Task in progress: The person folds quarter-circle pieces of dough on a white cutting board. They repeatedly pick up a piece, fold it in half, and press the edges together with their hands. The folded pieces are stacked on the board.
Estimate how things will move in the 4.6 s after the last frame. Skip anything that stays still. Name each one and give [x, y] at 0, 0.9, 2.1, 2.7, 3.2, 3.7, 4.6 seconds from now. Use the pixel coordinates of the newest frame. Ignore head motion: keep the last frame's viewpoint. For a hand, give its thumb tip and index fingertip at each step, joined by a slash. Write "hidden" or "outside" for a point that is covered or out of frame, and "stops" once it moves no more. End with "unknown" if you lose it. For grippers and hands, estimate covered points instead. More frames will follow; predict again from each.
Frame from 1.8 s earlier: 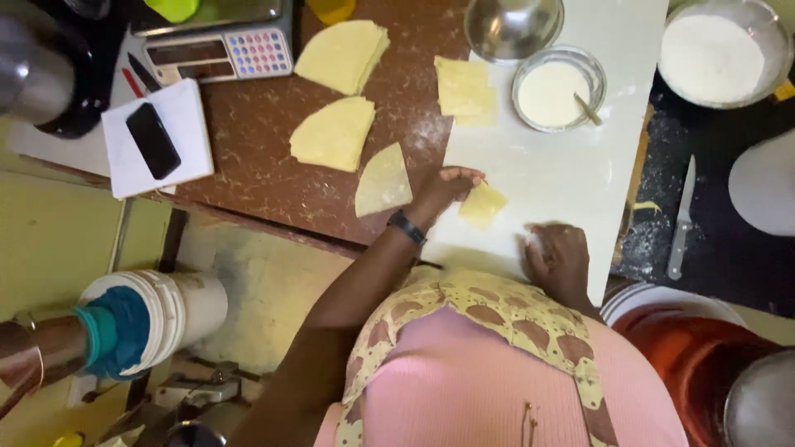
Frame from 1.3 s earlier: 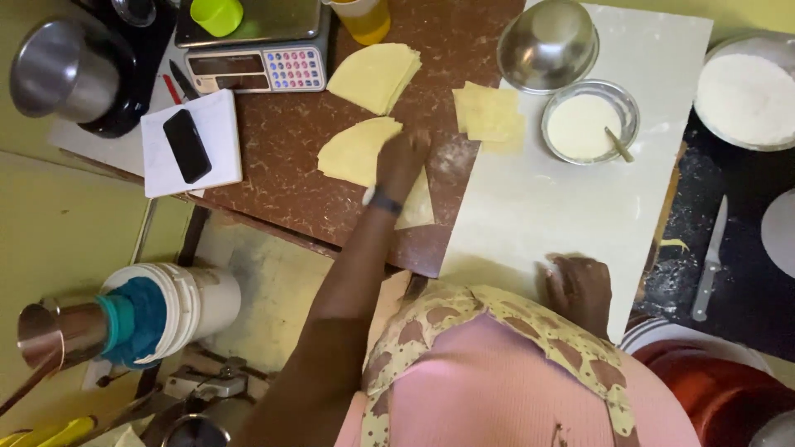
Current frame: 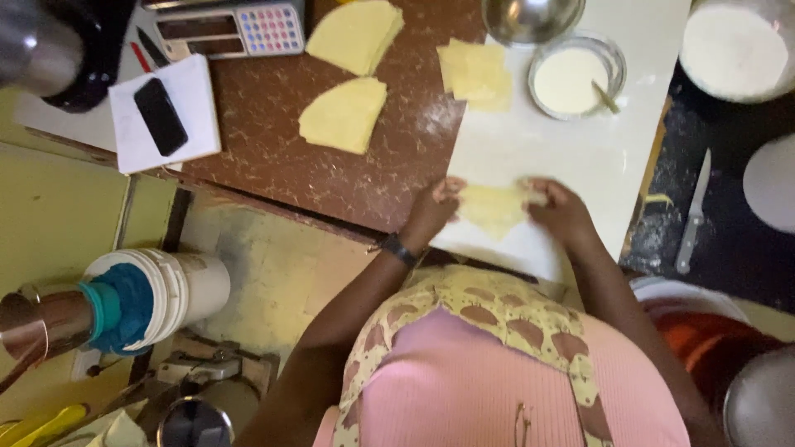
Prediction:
quarter-circle dough piece: [494, 207] [501, 189] [499, 198] [493, 201] [493, 203] [488, 204] [494, 203]
left hand: [458, 201]/[462, 184] [478, 177]/[479, 168] [481, 180]/[480, 180] [485, 177]/[479, 176] [487, 179]/[478, 175] [484, 179]/[477, 177] [486, 174]/[478, 170]
right hand: [527, 205]/[527, 180] [497, 198]/[501, 185] [539, 112]/[562, 107] [516, 193]/[493, 174] [520, 198]/[498, 175] [510, 197]/[486, 175] [510, 202]/[507, 196]

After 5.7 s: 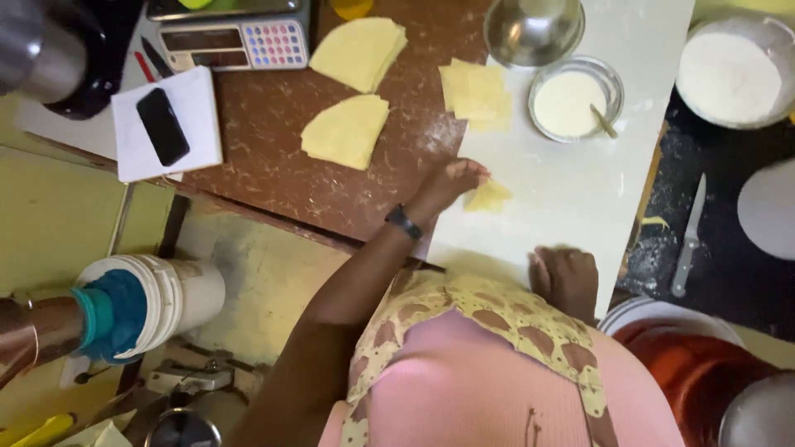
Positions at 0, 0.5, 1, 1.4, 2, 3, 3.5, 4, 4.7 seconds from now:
quarter-circle dough piece: [487, 195] [474, 91] stops
quarter-circle dough piece: [345, 130] [345, 130] [352, 123] [347, 136] [485, 252] [501, 224] [498, 226] stops
left hand: [479, 176]/[486, 170] [390, 119]/[380, 105] [342, 120]/[347, 127] [312, 139]/[323, 133] [450, 228]/[450, 218] [480, 207]/[484, 202] [485, 207]/[486, 204] [483, 209]/[481, 209] [486, 206]/[480, 205]
right hand: [529, 261]/[534, 256] [534, 253]/[545, 276] [530, 254]/[538, 270] [536, 224]/[531, 221] [516, 240]/[517, 239] [491, 239]/[499, 224] [501, 234]/[509, 210] [546, 130]/[569, 130] [529, 221]/[516, 205]

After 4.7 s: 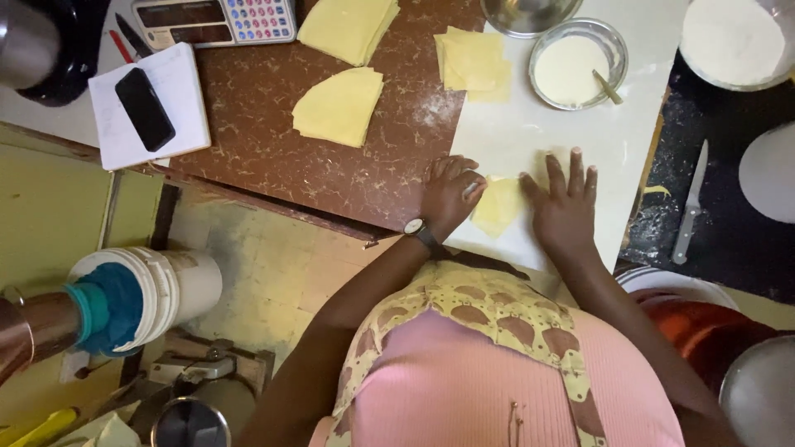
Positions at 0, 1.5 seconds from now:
right hand: [531, 194]/[517, 179] [532, 192]/[540, 185]

